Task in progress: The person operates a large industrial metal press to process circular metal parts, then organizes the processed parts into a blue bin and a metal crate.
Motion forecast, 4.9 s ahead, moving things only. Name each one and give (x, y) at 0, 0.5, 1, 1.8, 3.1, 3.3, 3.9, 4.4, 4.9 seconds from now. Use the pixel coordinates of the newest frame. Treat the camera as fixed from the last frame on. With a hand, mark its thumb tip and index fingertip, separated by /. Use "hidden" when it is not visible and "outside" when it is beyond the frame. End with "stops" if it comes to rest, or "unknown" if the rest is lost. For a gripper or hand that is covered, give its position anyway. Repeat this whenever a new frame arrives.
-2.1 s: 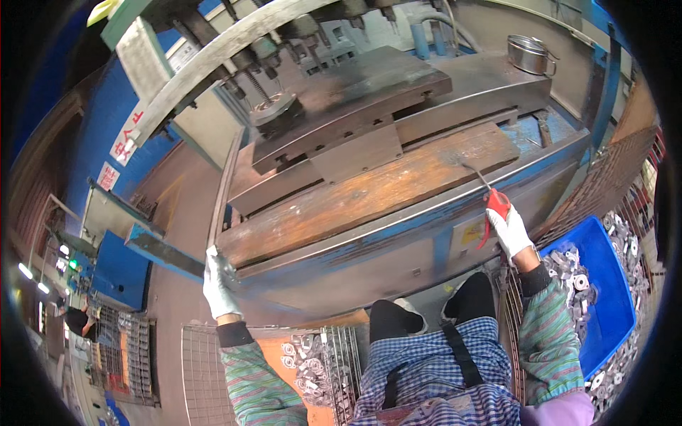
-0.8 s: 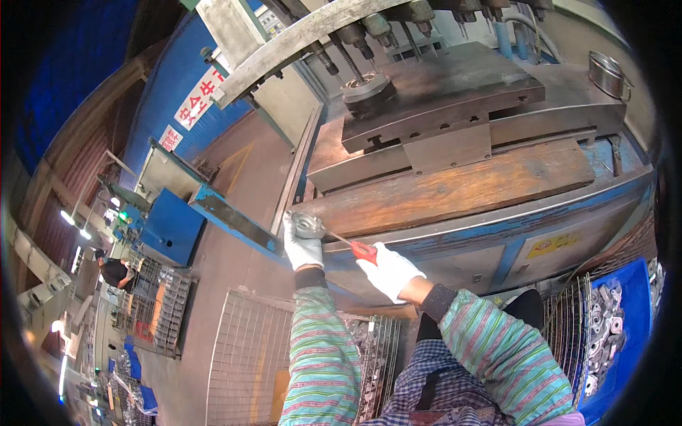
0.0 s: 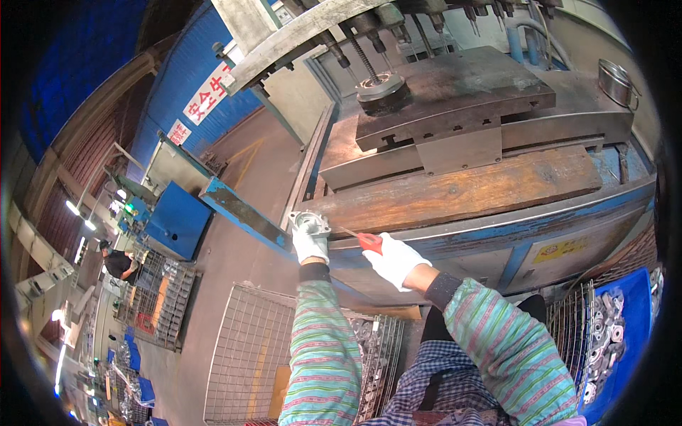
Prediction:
red air blow gun: (369, 242) (365, 240) (359, 241) (360, 240) (360, 231) (349, 228) (332, 229) (334, 224) (333, 222)
right hand: (366, 254)/(379, 244) (364, 253)/(378, 245) (359, 254)/(372, 245) (359, 253)/(374, 244) (359, 242)/(373, 235) (346, 240)/(361, 232) (330, 241)/(346, 234) (331, 235)/(345, 228) (330, 233)/(345, 226)

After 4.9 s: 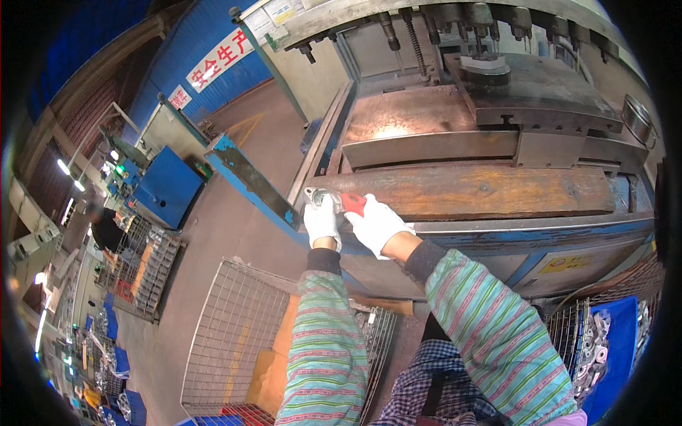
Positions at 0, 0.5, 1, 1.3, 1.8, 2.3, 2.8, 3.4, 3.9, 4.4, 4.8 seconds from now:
red air blow gun: (353, 202) (355, 212) (356, 214) (356, 213) (356, 206) (375, 212) (389, 234) (398, 229) (639, 200) (631, 214) (631, 214)
left hand: (326, 196)/(325, 193) (328, 201)/(326, 194) (327, 202)/(326, 195) (328, 200)/(327, 194) (328, 199)/(323, 194) (329, 198)/(323, 194) (327, 198)/(323, 192) (329, 199)/(329, 192) (316, 197)/(310, 189) (338, 190)/(334, 189) (330, 201)/(325, 194)
right hand: (350, 214)/(364, 209) (349, 224)/(365, 217) (352, 226)/(367, 219) (353, 224)/(368, 218) (353, 218)/(368, 212) (370, 223)/(384, 217) (386, 246)/(399, 238) (396, 244)/(408, 239) (630, 205)/(633, 200) unknown

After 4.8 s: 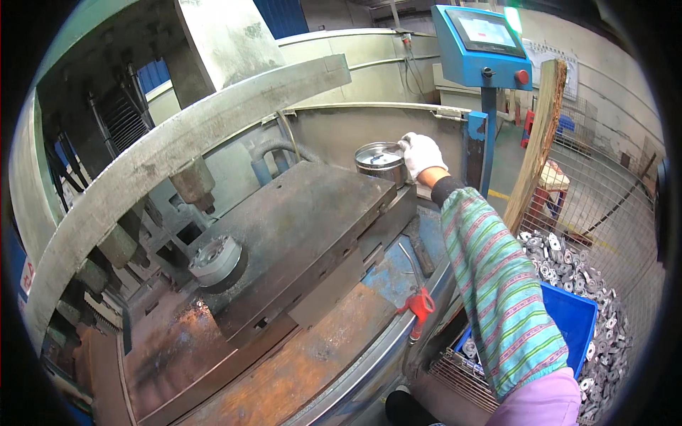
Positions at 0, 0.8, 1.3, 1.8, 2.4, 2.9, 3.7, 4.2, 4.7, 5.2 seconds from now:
small oil brush: (403, 144) (244, 226) (212, 257) (187, 300) (161, 343) (151, 339) (223, 257) (246, 241) (307, 204) (398, 144)
right hand: (402, 143)/(405, 143) (273, 204)/(280, 204) (237, 241)/(253, 246) (205, 281)/(218, 282) (188, 333)/(192, 322) (169, 333)/(176, 322) (239, 239)/(250, 237) (274, 218)/(280, 224) (339, 185)/(344, 191) (413, 150)/(406, 153)

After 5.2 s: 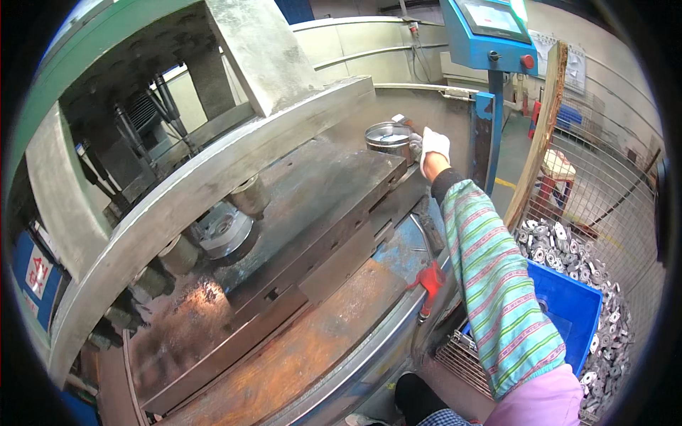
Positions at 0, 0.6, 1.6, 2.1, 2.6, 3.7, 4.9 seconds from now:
red air blow gun: (429, 279) (429, 279) (270, 265) (224, 382) outside outside outside
right hand: (422, 131)/(415, 134) (444, 198)/(459, 184) (273, 273)/(288, 261) (241, 384)/(251, 371) outside outside outside

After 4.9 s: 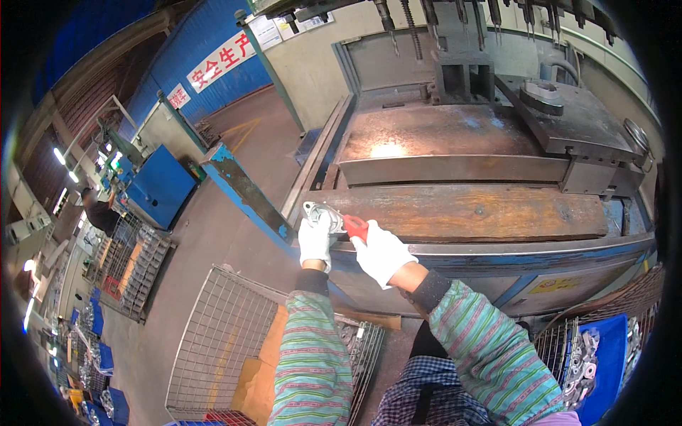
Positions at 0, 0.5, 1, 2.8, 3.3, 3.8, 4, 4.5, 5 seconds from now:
red air blow gun: (355, 227) (521, 218) (620, 242) stops
silver flanged metal casting: (323, 216) (327, 220) (449, 286) hidden hidden hidden hidden hidden hidden
silver flanged metal casting: (542, 94) (542, 94) (542, 94) (542, 94) (542, 94) (426, 89) (419, 89) (509, 199) (526, 220)
silver flanged metal casting: hidden hidden hidden hidden hidden (262, 332) (255, 298) (355, 211) (361, 169)
left hand: (325, 213)/(324, 213) (331, 214)/(328, 208) (425, 263)/(459, 268) (344, 341)/(340, 339) (336, 335)/(330, 335) (265, 340)/(266, 342) (238, 337)/(234, 330) (345, 216)/(338, 209) (357, 186)/(350, 180)
right hand: (355, 241)/(369, 235) (513, 230)/(516, 211) (612, 251)/(614, 246) unknown

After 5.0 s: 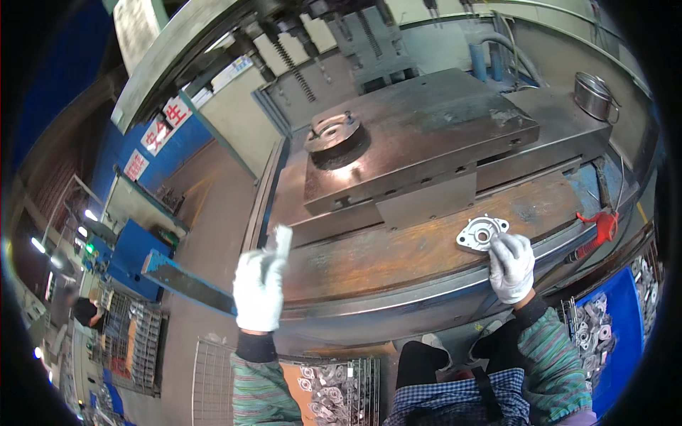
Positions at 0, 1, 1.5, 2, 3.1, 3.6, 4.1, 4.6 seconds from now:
red air blow gun: (604, 225) (604, 225) (604, 225) (604, 225) (604, 225) (604, 225) (597, 215) (504, 285)
silver flanged metal casting: (482, 233) (477, 239) (471, 232) (475, 225) (374, 225) (342, 228) (325, 245) (274, 282)
silver flanged metal casting: (279, 244) (330, 129) (335, 123) (330, 129) stops
left hand: (278, 263)/(271, 258) (328, 134)/(322, 134) (334, 120)/(324, 109) (486, 252)/(481, 244) (400, 246)/(373, 213) (364, 244)/(344, 219) (340, 257)/(326, 241) (243, 287)/(270, 272)
right hand: (495, 252)/(495, 240) (491, 263)/(488, 249) (493, 264)/(488, 245) (492, 257)/(491, 242) (491, 253)/(490, 241) (513, 247)/(524, 235) (585, 213)/(597, 207) (493, 297)/(505, 278)

